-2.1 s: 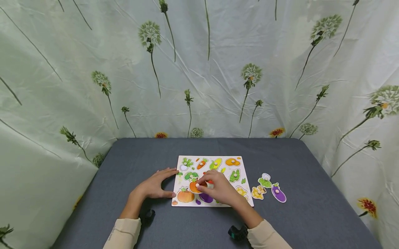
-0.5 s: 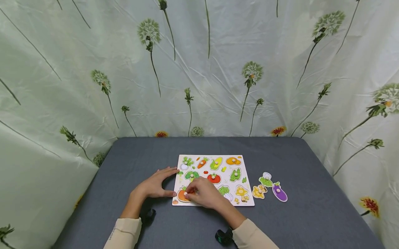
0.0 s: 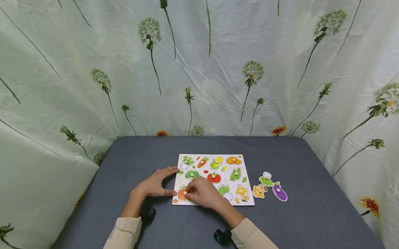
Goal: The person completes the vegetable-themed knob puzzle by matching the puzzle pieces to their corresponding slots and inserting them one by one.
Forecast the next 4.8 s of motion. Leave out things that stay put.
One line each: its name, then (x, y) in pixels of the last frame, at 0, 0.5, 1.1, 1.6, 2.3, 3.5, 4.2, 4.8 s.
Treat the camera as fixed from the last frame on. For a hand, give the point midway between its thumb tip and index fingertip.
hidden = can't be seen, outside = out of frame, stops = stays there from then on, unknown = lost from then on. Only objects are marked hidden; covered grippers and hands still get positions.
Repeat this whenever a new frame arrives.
right hand: (183, 196) (183, 196) (189, 190) (195, 188) (210, 182) (244, 178) (260, 180) (268, 187)

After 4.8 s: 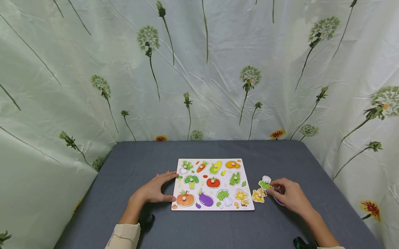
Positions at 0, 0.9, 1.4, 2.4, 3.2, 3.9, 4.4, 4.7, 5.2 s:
purple eggplant puzzle piece: (279, 196) (279, 195) (278, 194) (265, 182) (245, 181) (228, 184) (215, 187) (210, 189) (206, 193)
right hand: (268, 190) (278, 198) (278, 196) (265, 185) (244, 184) (226, 188) (214, 190) (208, 192) (204, 196)

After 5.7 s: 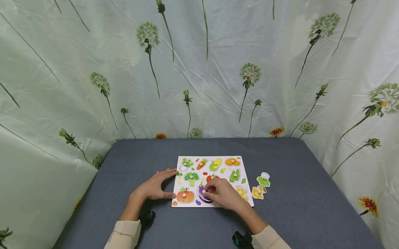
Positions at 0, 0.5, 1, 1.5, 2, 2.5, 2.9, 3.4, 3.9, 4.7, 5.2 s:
right hand: (202, 195) (202, 198) (202, 198) (201, 197) (211, 190) (223, 185) (231, 183) (245, 179) (257, 178) (263, 180) (265, 181)

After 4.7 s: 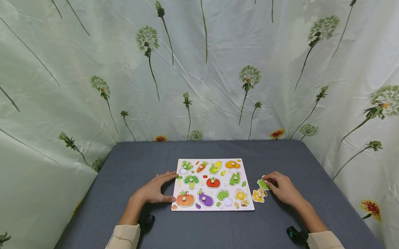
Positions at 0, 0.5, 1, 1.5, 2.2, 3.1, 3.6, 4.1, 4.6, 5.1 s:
green and white cabbage puzzle piece: (264, 183) (266, 185) (268, 185) (271, 184) (270, 181) (260, 180) (252, 180) (242, 183) (235, 186) (230, 189)
right hand: (264, 183) (265, 184) (268, 185) (271, 186) (270, 184) (261, 184) (252, 184) (242, 186) (233, 189) (228, 193)

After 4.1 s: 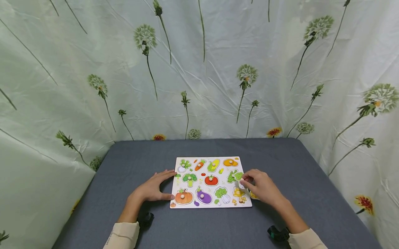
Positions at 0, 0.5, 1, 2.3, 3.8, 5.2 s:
green and white cabbage puzzle piece: (240, 180) (233, 183) (228, 187) (223, 194) stops
right hand: (240, 184) (231, 187) (226, 190) (221, 198) (221, 196) (248, 183)

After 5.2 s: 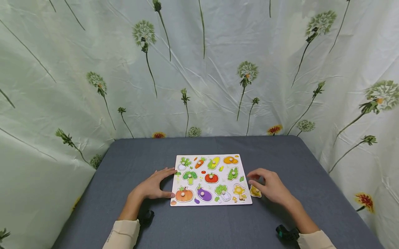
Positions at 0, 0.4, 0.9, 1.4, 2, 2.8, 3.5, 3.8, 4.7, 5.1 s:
yellow mushroom puzzle piece: (256, 191) (256, 191) (256, 191) (257, 190) (257, 190) (260, 189) (259, 186) (257, 185) (245, 187) (242, 190)
right hand: (248, 181) (255, 182) (257, 188) (256, 192) (257, 192) (259, 192) (258, 188) (255, 187) (243, 189) (240, 192)

